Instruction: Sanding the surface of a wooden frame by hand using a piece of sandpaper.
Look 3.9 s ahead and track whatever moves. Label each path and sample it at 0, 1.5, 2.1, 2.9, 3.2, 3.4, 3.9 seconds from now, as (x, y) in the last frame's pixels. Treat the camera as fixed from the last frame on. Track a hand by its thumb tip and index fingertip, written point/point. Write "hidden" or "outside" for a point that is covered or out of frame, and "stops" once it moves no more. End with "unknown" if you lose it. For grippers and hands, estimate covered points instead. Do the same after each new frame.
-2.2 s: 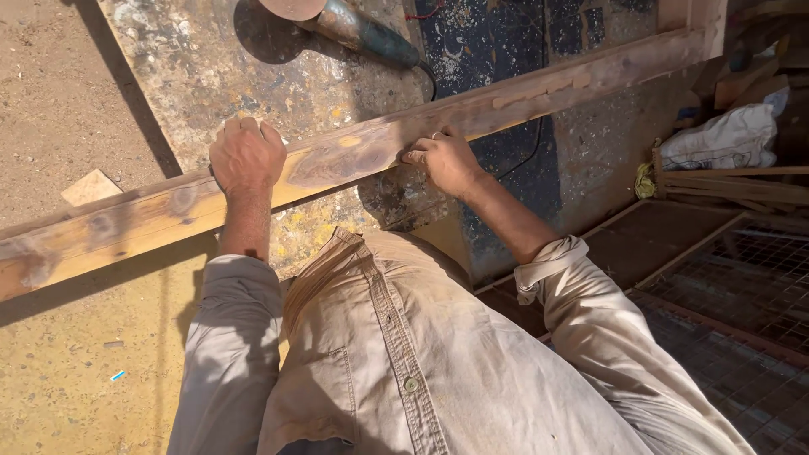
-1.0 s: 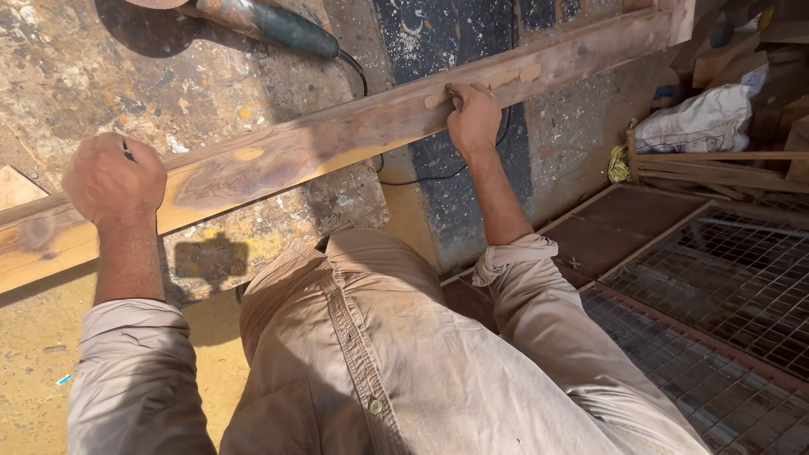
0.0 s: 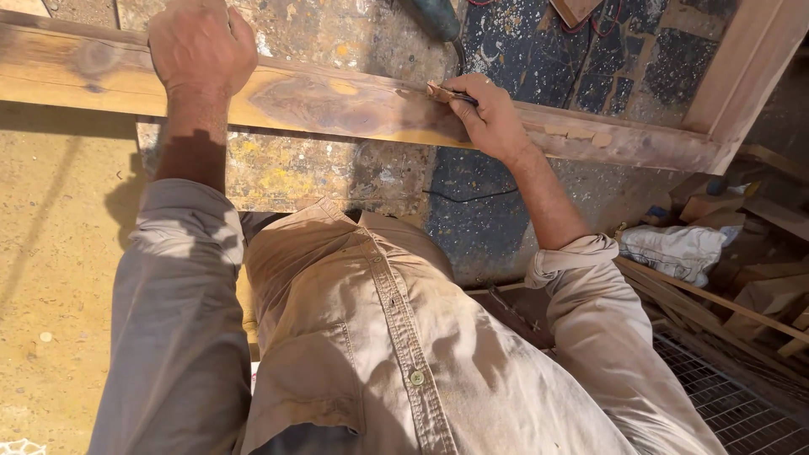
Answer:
small folded piece of sandpaper: (444, 94) (441, 93) (423, 108) (420, 103) (432, 121) (435, 137) (450, 111)
right hand: (454, 102)/(445, 85) (466, 120)/(447, 87) (434, 145)/(417, 113) (439, 134)/(419, 104) (453, 150)/(434, 121) (451, 171)/(436, 137) (455, 127)/(452, 100)

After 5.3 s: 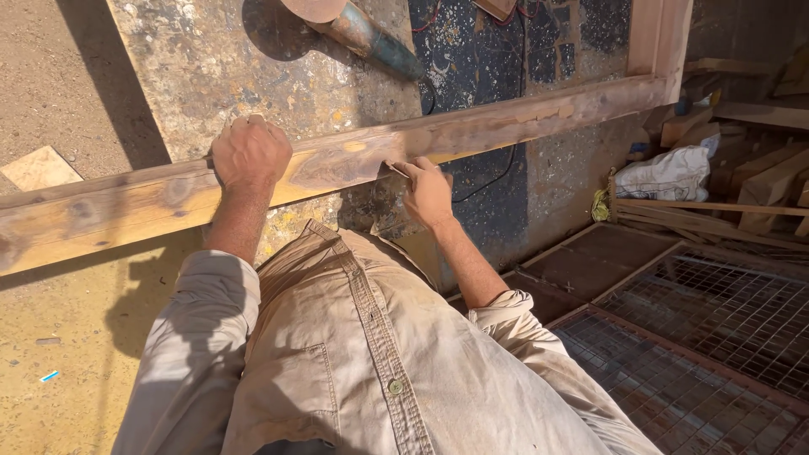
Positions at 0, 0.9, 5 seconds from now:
small folded piece of sandpaper: (396, 168) (389, 170) (519, 131)
right hand: (411, 180)/(399, 162) (395, 183)/(387, 165) (521, 146)/(515, 130)

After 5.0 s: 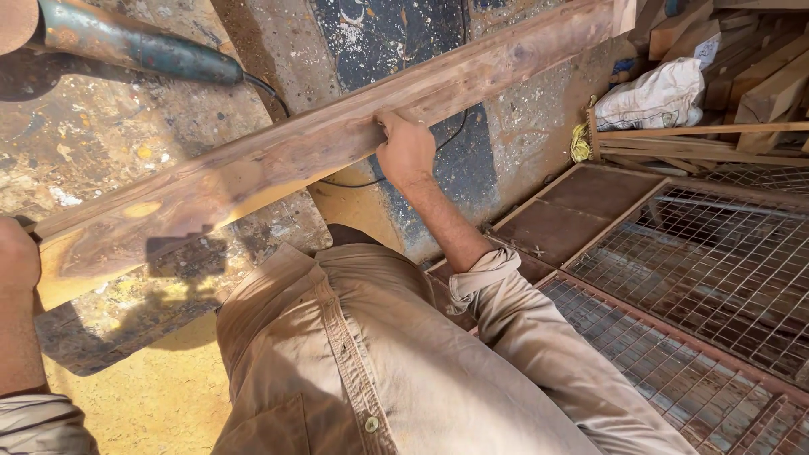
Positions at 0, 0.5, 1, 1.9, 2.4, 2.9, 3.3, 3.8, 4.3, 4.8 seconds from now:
small folded piece of sandpaper: (380, 119) (430, 100) (410, 101) (437, 104) (401, 122) (445, 125) (419, 117) (415, 127) (420, 107) (407, 141)
right hand: (387, 139)/(376, 118) (435, 116)/(424, 94) (424, 136)/(408, 107) (447, 115)/(434, 93) (414, 144)/(395, 120) (443, 136)/(439, 113) (432, 138)/(422, 114) (426, 160)/(412, 126) (426, 125)/(419, 102) (434, 158)/(404, 143)

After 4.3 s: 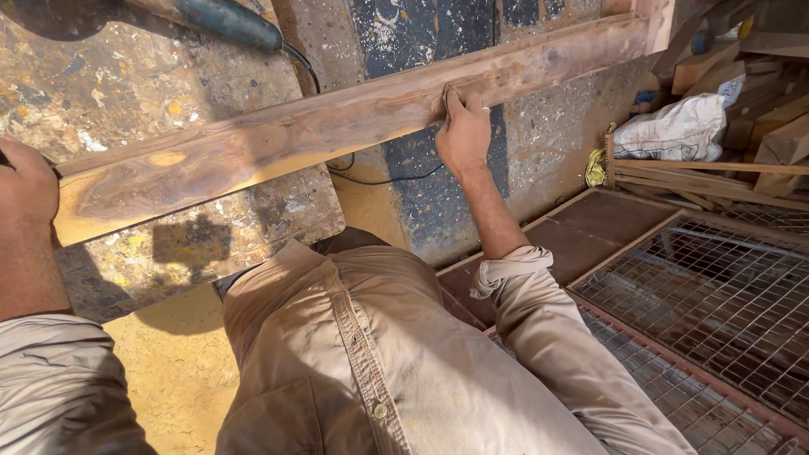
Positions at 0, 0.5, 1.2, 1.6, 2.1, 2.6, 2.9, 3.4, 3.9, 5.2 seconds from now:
small folded piece of sandpaper: (447, 97) (431, 128) (416, 161) (307, 224) (139, 291) (16, 337) outside outside outside outside
left hand: (18, 156)/(11, 149) (14, 149)/(21, 159) outside (79, 194)/(1, 156) outside (16, 431)/outside outside outside outside outside
right hand: (451, 116)/(447, 93) (456, 148)/(428, 130) (430, 169)/(416, 156) (319, 230)/(304, 215) (157, 301)/(137, 281) (30, 345)/(12, 330) outside outside outside outside

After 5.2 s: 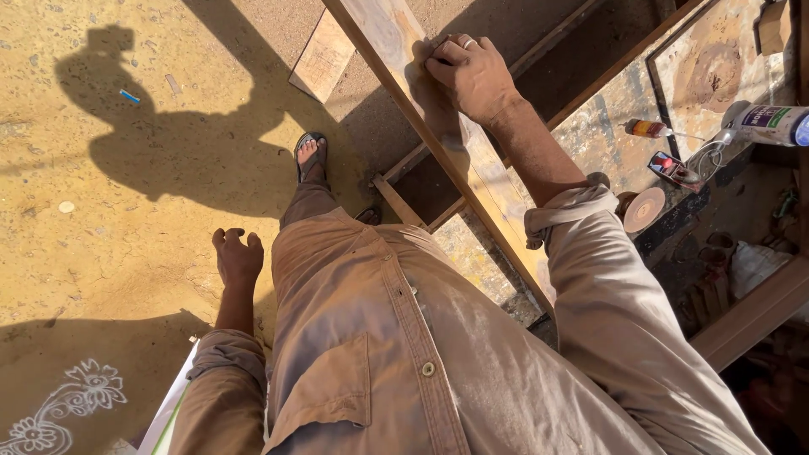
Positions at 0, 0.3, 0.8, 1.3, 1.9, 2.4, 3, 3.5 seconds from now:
small folded piece of sandpaper: (434, 58) (462, 91) (464, 90) (462, 91) (536, 153) (554, 303) (551, 352) (656, 305)
left hand: (252, 236)/(240, 233) (250, 231)/(237, 229) (243, 231)/(230, 228) (248, 231)/(234, 229) (249, 189)/(237, 182) (486, 200)/(485, 195) (568, 259)/(573, 252) (584, 175)/(594, 157)
right hand: (449, 77)/(429, 62) (479, 105)/(455, 96) (467, 112)/(456, 93) (475, 113)/(456, 94) (549, 177)/(543, 151) (544, 315)/(559, 302) (547, 359)/(554, 348) (658, 311)/(658, 302)

